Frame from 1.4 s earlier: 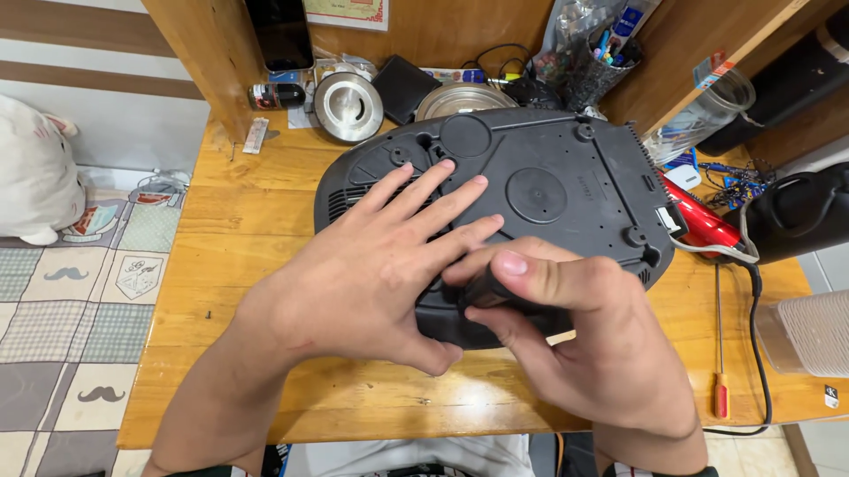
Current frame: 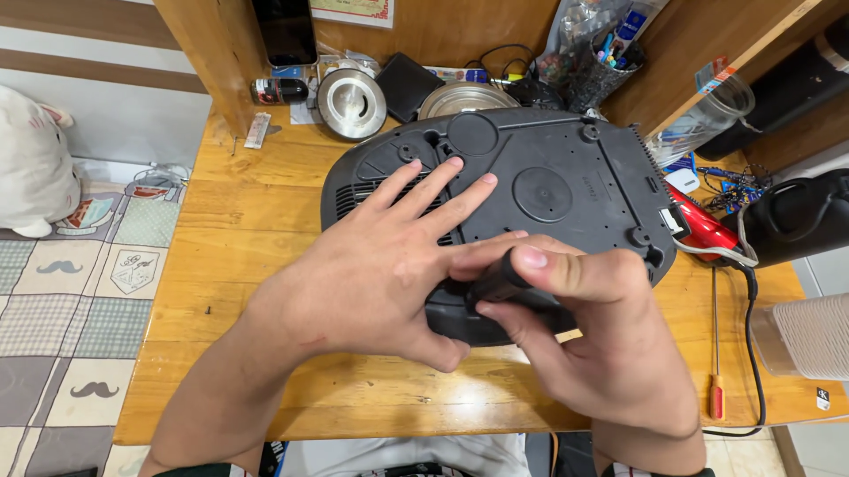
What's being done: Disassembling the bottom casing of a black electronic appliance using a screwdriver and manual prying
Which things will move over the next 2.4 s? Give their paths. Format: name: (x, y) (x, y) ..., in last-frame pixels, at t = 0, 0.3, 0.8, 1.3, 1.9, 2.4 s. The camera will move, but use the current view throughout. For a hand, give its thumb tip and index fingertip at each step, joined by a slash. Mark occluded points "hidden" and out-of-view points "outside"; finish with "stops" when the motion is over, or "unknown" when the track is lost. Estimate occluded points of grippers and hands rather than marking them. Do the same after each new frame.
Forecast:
left hand: (459, 355)/(526, 235) (460, 357)/(497, 260) (459, 356)/(507, 251) (461, 354)/(517, 247) (462, 361)/(510, 251) (460, 361)/(509, 247)
right hand: (487, 307)/(516, 257) (477, 315)/(522, 254) (480, 306)/(530, 244) (481, 306)/(514, 245) (478, 304)/(517, 233) (472, 306)/(535, 239)

